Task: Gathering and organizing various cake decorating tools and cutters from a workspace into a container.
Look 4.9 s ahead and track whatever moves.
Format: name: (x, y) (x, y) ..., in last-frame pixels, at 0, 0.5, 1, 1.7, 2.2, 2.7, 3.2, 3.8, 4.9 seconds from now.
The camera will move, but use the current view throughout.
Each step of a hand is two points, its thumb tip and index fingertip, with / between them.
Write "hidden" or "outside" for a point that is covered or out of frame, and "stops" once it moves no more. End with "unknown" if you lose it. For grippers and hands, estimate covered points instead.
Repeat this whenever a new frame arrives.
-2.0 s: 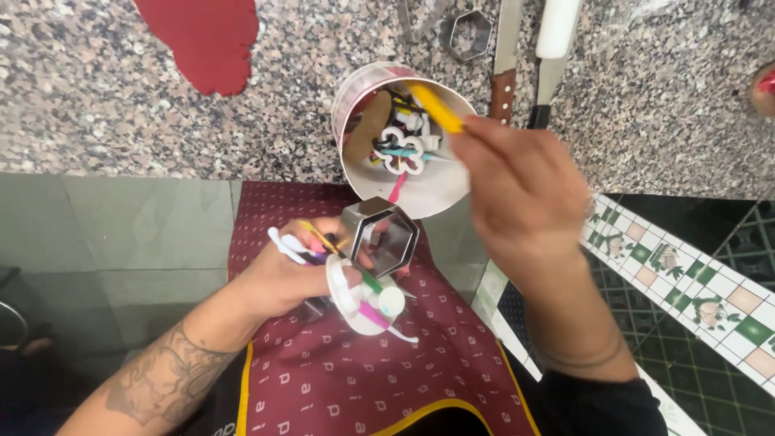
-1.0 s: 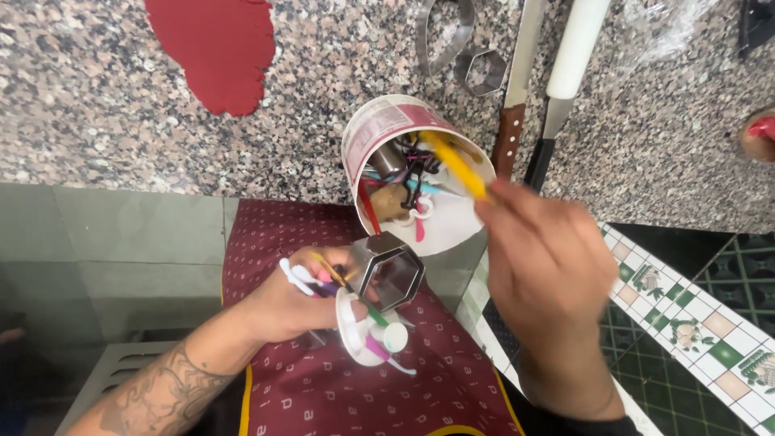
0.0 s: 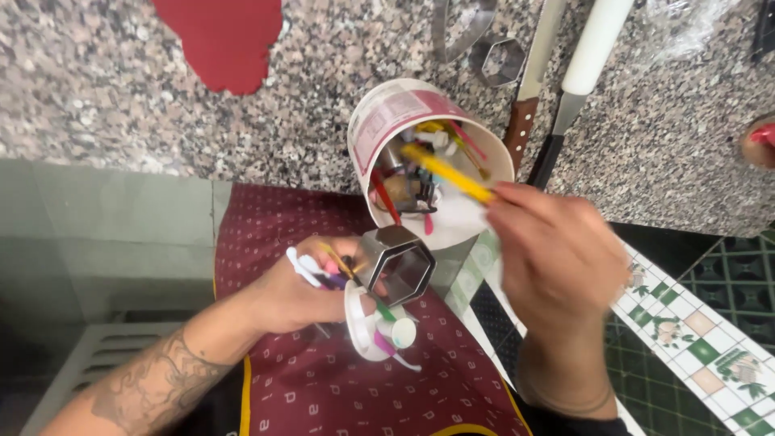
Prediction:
white and pink plastic tub: (430, 163) (430, 163) (430, 163) (430, 163) (430, 163) (430, 163) (440, 157) (443, 142) (441, 171)
yellow utility knife: (458, 179) (451, 209) (516, 201) (511, 194) (499, 231) (498, 207) (494, 203) (467, 185) (432, 173)
nested metal hexagon cutters: (397, 265) (399, 269) (402, 271) (397, 271) (391, 273) (389, 274) (393, 278) (387, 277) (393, 275)
purple modelling tool with white tips: (332, 280) (332, 283) (334, 284) (328, 284) (327, 288) (323, 291) stops
white oval plastic cutter: (358, 316) (354, 320) (356, 322) (351, 322) (345, 324) (342, 328) (349, 330) stops
right hand: (484, 212)/(484, 208) (477, 246)/(480, 245) (527, 236)/(531, 234) (532, 226)/(537, 231) (537, 244)/(542, 245) (522, 225)/(530, 233) (516, 234)/(522, 250) (479, 228)/(482, 243) (458, 196)/(455, 191)

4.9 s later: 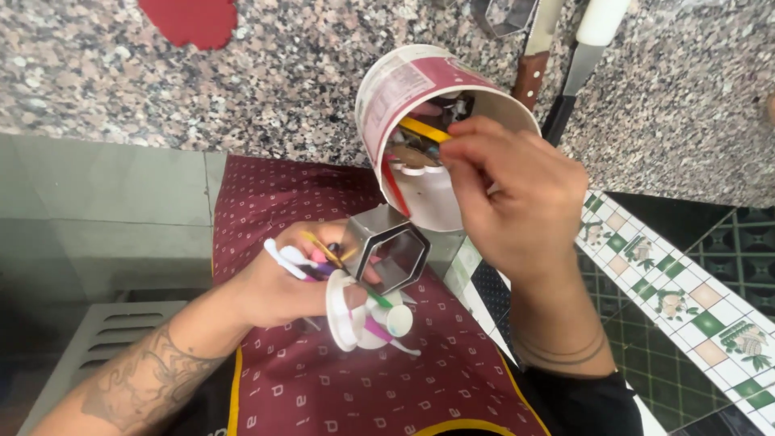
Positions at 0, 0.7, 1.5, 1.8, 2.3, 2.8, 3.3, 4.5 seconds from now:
white and pink plastic tub: (442, 133) (454, 148) stops
yellow utility knife: (430, 131) (527, 172) (447, 184) (486, 187) (425, 161) (533, 204) hidden (558, 336)
nested metal hexagon cutters: (387, 249) (393, 252) (381, 255) (381, 257) (382, 259) (383, 260) (341, 260) (371, 222)
pink modelling tool with white tips: (375, 327) (377, 327) (369, 330) (368, 332) (368, 333) (369, 333) (335, 333) (349, 303)
purple modelling tool with white tips: (316, 271) (317, 274) (312, 275) (309, 275) (310, 277) (313, 277) (274, 281) hidden
white oval plastic cutter: (343, 310) (340, 313) (336, 311) (335, 311) (332, 312) (337, 312) (297, 309) (299, 240)
pink silicone mould: hidden hidden hidden hidden hidden hidden (379, 281) (416, 264)
left hand: (361, 304)/(367, 281) (365, 302)/(366, 281) (356, 309)/(360, 286) (352, 310)/(360, 290) (355, 309)/(362, 289) (356, 310)/(360, 288) (315, 312)/(328, 290) (352, 324)/(390, 279)
right hand: (461, 158)/(457, 152) (589, 174)/(589, 170) (488, 187)/(488, 183) (533, 195)/(538, 196) (463, 194)/(449, 186) (577, 160)/(571, 167) (416, 189)/(417, 190) (596, 254)/(581, 264)

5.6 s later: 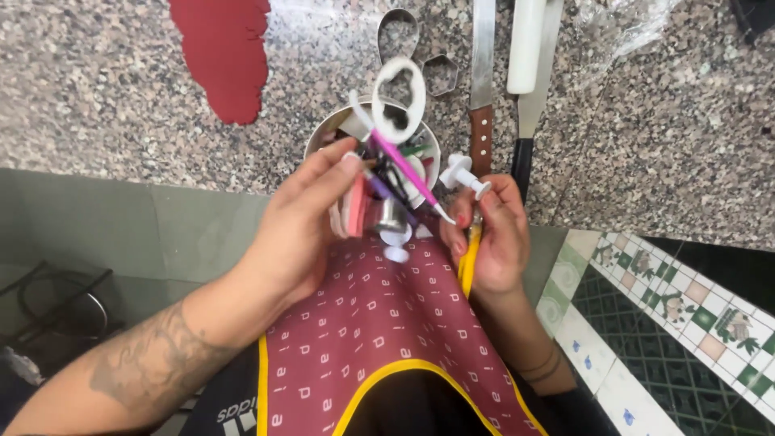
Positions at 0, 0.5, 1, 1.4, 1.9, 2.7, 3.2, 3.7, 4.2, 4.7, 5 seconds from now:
yellow utility knife: (469, 257) (475, 231) (545, 246) (482, 301) (513, 282) (576, 109) stops
pink modelling tool with white tips: (402, 162) (412, 131) (412, 131) (412, 131) (412, 131) (412, 131) (412, 131) (412, 131) (412, 131) (412, 131) (387, 114)
purple modelling tool with white tips: (387, 196) (382, 196) (401, 173) (401, 173) (401, 173) (401, 173) (401, 173) (401, 173) (401, 173) (401, 173) (386, 161)
white oval plastic cutter: (398, 99) (346, 153) (332, 160) stops
pink silicone mould: (356, 203) (356, 184) stops
white plunger cutter: (464, 177) (485, 146) (583, 178) (489, 234) (296, 218) (251, 248) (234, 262) (224, 252) (255, 79) (329, 22) (328, 24)
small metal hexagon cutter: (438, 75) (438, 75) (438, 75) (438, 75) (438, 75) (439, 87) (404, 30) outside stops
left hand: (352, 162)/(373, 151) (319, 189)/(329, 153) (314, 183)/(315, 155) (375, 249)/(366, 194) (291, 237)/(310, 220) (244, 253)/(254, 248) (214, 269)/(224, 262) (200, 254)/(211, 246) (245, 98)/(235, 84) (322, 70)/(299, 18) (250, 169)/(241, 131)
right hand: (492, 197)/(480, 193) (507, 160)/(491, 159) (604, 195)/(593, 198) (544, 257)/(521, 250) (612, 215)/(582, 207) (444, 68)/(450, 45) (401, 26)/(397, 1) (430, 15)/outside (498, 156)/(518, 126) (344, 218)/(361, 145) (343, 207)/(342, 124)

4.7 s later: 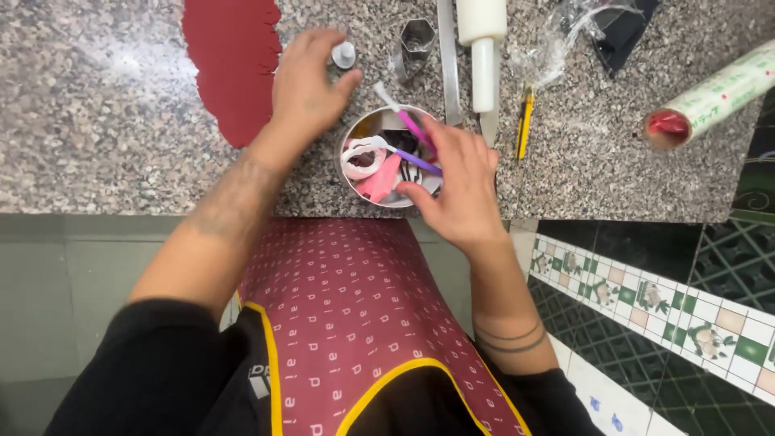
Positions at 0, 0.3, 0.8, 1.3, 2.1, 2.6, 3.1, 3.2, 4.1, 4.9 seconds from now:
nested metal hexagon cutters: (395, 122) (395, 122) (395, 122) (395, 122) (381, 133) (388, 126) (421, 125) (428, 127) (373, 287) (370, 374)
pink modelling tool with white tips: (412, 125) (409, 117) (412, 132) (432, 121) (395, 123) (413, 122) (467, 100) (479, 103) (437, 217) (291, 302)
purple modelling tool with white tips: (417, 161) (409, 156) (411, 157) (442, 147) (400, 139) (419, 136) (470, 118) (482, 123) (438, 275) (389, 299)
white oval plastic cutter: (363, 156) (363, 156) (375, 166) (365, 160) (286, 169) (277, 177) (282, 175) (292, 173) (361, 248) hidden
pink silicone mould: (380, 178) (380, 178) (384, 168) (374, 173) (333, 173) (318, 174) (320, 174) (327, 172) (371, 259) (361, 291)
left hand: (357, 83)/(342, 42) (336, 145)/(327, 114) (391, 192)/(356, 159) (374, 200)/(356, 170) (290, 172)/(301, 151) (266, 178)/(291, 154) (281, 180)/(285, 152) (288, 178)/(292, 153) (312, 244)/(359, 236) (346, 339)/(354, 305)
right hand: (401, 191)/(429, 117) (392, 186)/(406, 107) (394, 160)/(413, 113) (421, 149)/(425, 115) (382, 150)/(399, 119) (404, 142)/(400, 119) (430, 115)/(436, 107) (434, 121)/(437, 115) (397, 230)/(387, 223) (297, 288)/(300, 263)

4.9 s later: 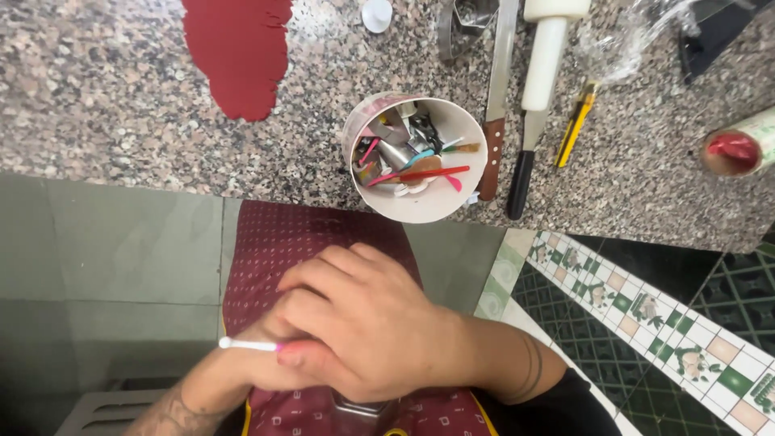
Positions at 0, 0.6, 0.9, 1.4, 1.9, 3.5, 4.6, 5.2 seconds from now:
nested metal hexagon cutters: (363, 409) (291, 405) (269, 409) (295, 403) (335, 406) (342, 334) (345, 386) (333, 366)
pink modelling tool with white tips: (282, 348) (243, 327) (228, 328) (245, 322) (278, 325) (250, 275) (260, 326) (253, 300)
purple modelling tool with white tips: (368, 359) (320, 357) (301, 360) (326, 350) (364, 353) (348, 278) (351, 333) (344, 313)
pink silicone mould: (340, 344) (323, 359) (300, 367) (327, 358) (366, 363) (357, 279) (359, 335) (349, 321)
white plunger cutter: hidden hidden hidden (432, 189) (539, 123) hidden hidden hidden
metal piping nozzle: (395, 153) (395, 153) (395, 153) (395, 153) (395, 153) (395, 153) (395, 153) (445, 186)
left hand: (341, 371)/(355, 334) (299, 363)/(321, 347) (278, 366)/(301, 353) (301, 357)/(327, 344) (337, 362)/(359, 345) (323, 291)/(344, 271) (324, 344)/(346, 322) (316, 322)/(342, 298)
right hand: (292, 354)/(298, 315) (383, 172)/(390, 173) (395, 176)/(405, 174) (444, 221)/(439, 212) (525, 155)/(532, 163) outside (388, 176)/(395, 126) (445, 187)/(437, 170)

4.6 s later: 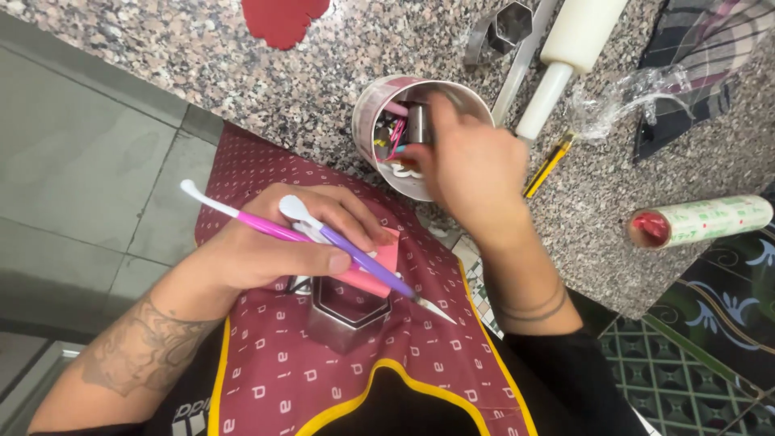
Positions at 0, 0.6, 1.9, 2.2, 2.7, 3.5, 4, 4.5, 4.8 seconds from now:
nested metal hexagon cutters: (349, 310) (344, 287) (341, 290) (338, 291) (337, 290) (339, 280) (343, 275) (349, 268) (351, 264)
pink modelling tool with white tips: (276, 230) (275, 203) (277, 207) (275, 208) (276, 209) (278, 199) (278, 195) (281, 189) (285, 183)
purple modelling tool with white tips: (367, 262) (368, 239) (366, 244) (363, 243) (363, 243) (365, 234) (367, 226) (370, 220) (374, 217)
pink silicone mould: (374, 265) (370, 248) (368, 257) (365, 254) (364, 254) (367, 245) (369, 238) (374, 230) (377, 227)
metal piping nozzle: (418, 124) (462, 168) hidden hidden hidden hidden hidden hidden hidden
teal modelling tool: (427, 135) (427, 135) (433, 143) (420, 110) (416, 109) (451, 141) (428, 133) (442, 142) (434, 147)
left hand: (340, 264)/(362, 252) (338, 240)/(366, 227) (342, 248)/(367, 233) (335, 247)/(362, 234) (338, 247)/(364, 232) (341, 238)/(367, 223) (343, 231)/(369, 217) (343, 227)/(367, 217) (347, 222)/(371, 214)
right hand: (413, 142)/(435, 97) (470, 163)/(469, 145) (471, 154)/(478, 137) (446, 115)/(453, 103) (442, 129)/(438, 108) (475, 148)/(483, 142) (454, 153)/(446, 150) (459, 151)/(461, 144) (448, 168)/(445, 163)

